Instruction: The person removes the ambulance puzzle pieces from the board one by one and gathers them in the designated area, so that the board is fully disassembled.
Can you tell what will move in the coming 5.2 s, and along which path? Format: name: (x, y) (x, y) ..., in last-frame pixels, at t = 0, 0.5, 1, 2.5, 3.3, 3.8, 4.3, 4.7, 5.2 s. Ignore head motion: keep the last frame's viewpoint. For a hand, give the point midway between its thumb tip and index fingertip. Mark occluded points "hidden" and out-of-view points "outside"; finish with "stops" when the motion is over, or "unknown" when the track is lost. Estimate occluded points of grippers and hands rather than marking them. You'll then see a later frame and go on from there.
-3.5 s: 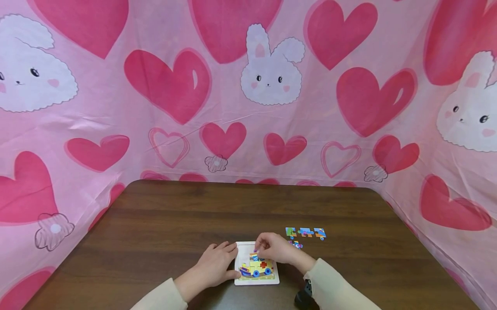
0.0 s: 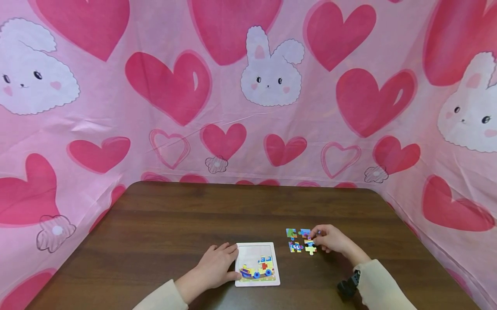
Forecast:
right hand: (312, 242) (312, 243) (313, 243) (279, 247) (265, 264) (265, 267) (265, 266) (267, 263) (270, 264)

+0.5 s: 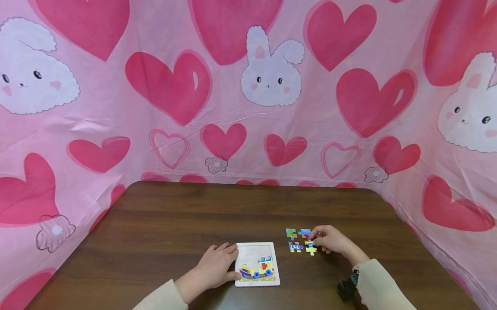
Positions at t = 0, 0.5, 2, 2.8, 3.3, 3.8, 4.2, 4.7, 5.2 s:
right hand: (312, 243) (313, 243) (279, 247) (265, 264) (265, 267) (265, 266) (267, 263) (270, 264) (271, 268)

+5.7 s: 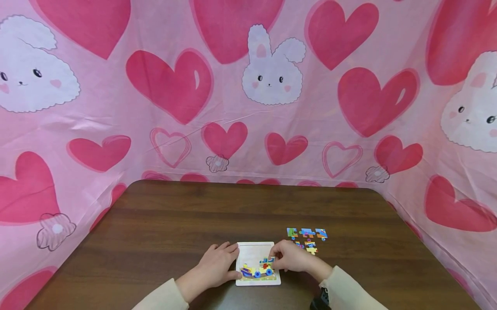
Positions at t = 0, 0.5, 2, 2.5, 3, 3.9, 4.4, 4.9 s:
puzzle piece with red cross: (268, 262) (268, 262) (296, 235) (315, 233) (324, 240) (326, 244) stops
right hand: (271, 269) (270, 270) (301, 237) (321, 235) (329, 241) (330, 247) (326, 240) (292, 234)

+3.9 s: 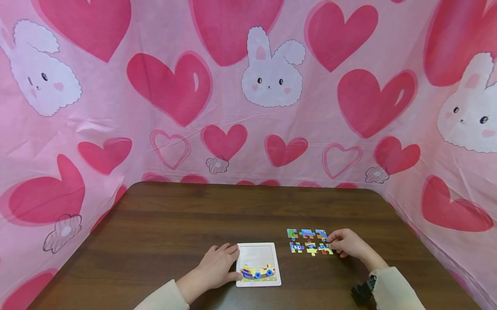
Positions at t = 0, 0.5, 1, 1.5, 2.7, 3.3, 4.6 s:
right hand: (330, 249) (325, 242) (291, 237) (269, 246) (247, 273) (247, 273) (252, 267)

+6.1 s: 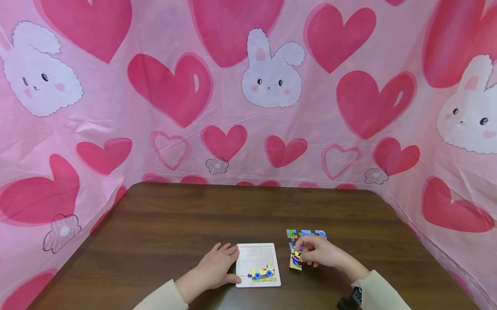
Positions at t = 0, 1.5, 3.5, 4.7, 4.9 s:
right hand: (299, 259) (302, 262) (260, 270) (261, 278) (261, 277)

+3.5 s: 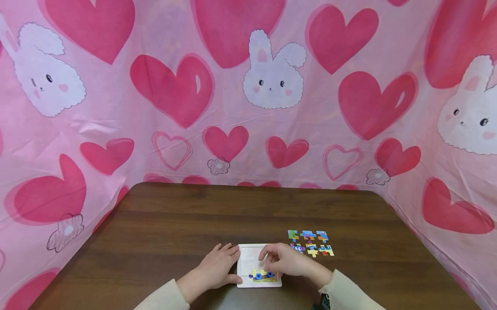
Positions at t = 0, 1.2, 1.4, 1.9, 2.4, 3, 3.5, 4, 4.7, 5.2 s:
puzzle piece with blue front wheel: (259, 276) (258, 276) (258, 276) (258, 276) (259, 275) (262, 271) (270, 263) (285, 257) (306, 256) (315, 261)
right hand: (262, 270) (263, 278) (262, 277) (263, 276) (263, 275) (267, 271) (276, 262) (291, 258) (311, 256) (320, 260)

